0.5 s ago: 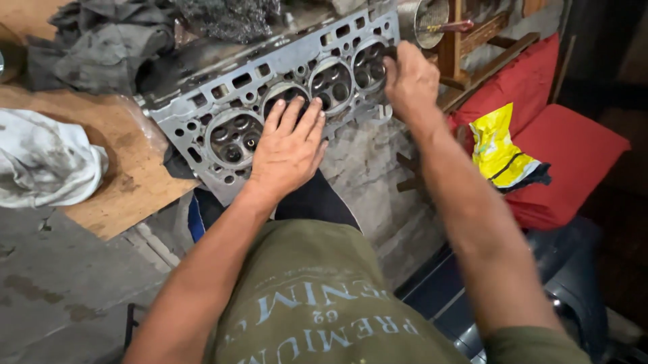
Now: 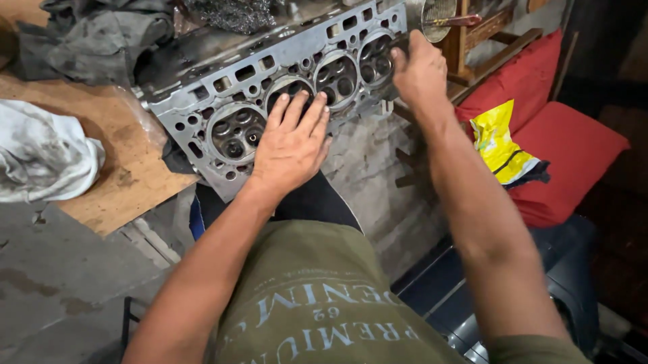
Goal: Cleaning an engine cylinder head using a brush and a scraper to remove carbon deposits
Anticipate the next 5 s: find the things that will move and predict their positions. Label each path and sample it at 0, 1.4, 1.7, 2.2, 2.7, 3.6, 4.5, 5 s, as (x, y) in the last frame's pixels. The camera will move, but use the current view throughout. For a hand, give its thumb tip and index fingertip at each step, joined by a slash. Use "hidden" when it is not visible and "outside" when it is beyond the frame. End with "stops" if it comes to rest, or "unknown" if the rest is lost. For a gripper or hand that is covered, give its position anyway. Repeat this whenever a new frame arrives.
small dark abrasive pad: (401, 45) (401, 46) (401, 45) (399, 49) (399, 49) (402, 43) (403, 46) (444, 38)
left hand: (330, 140)/(327, 110) (335, 140)/(331, 112) (335, 139)/(332, 110) (335, 139)/(330, 110) (335, 138)/(330, 110) (333, 137)/(330, 109) (336, 137)/(332, 109) (345, 142)/(338, 106)
right hand: (397, 51)/(411, 55) (396, 53)/(412, 54) (396, 54)/(410, 52) (391, 56)/(406, 62) (392, 54)/(402, 63) (395, 46)/(408, 56) (391, 55)/(401, 59) (426, 47)/(441, 31)

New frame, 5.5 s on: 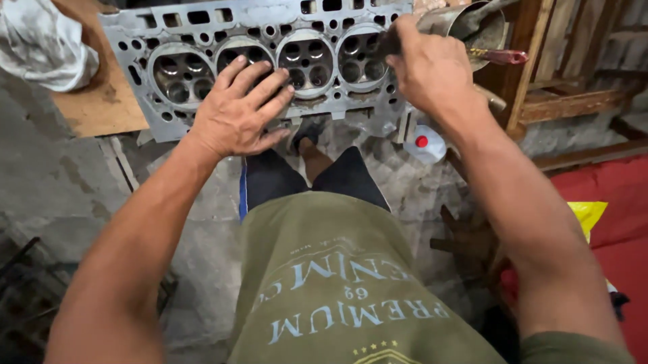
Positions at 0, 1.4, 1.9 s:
small dark abrasive pad: (390, 43) outside hidden
left hand: (292, 133)/(291, 89) (284, 128)/(282, 89) (58, 70)/(54, 59)
right hand: (391, 58)/(404, 33) outside outside

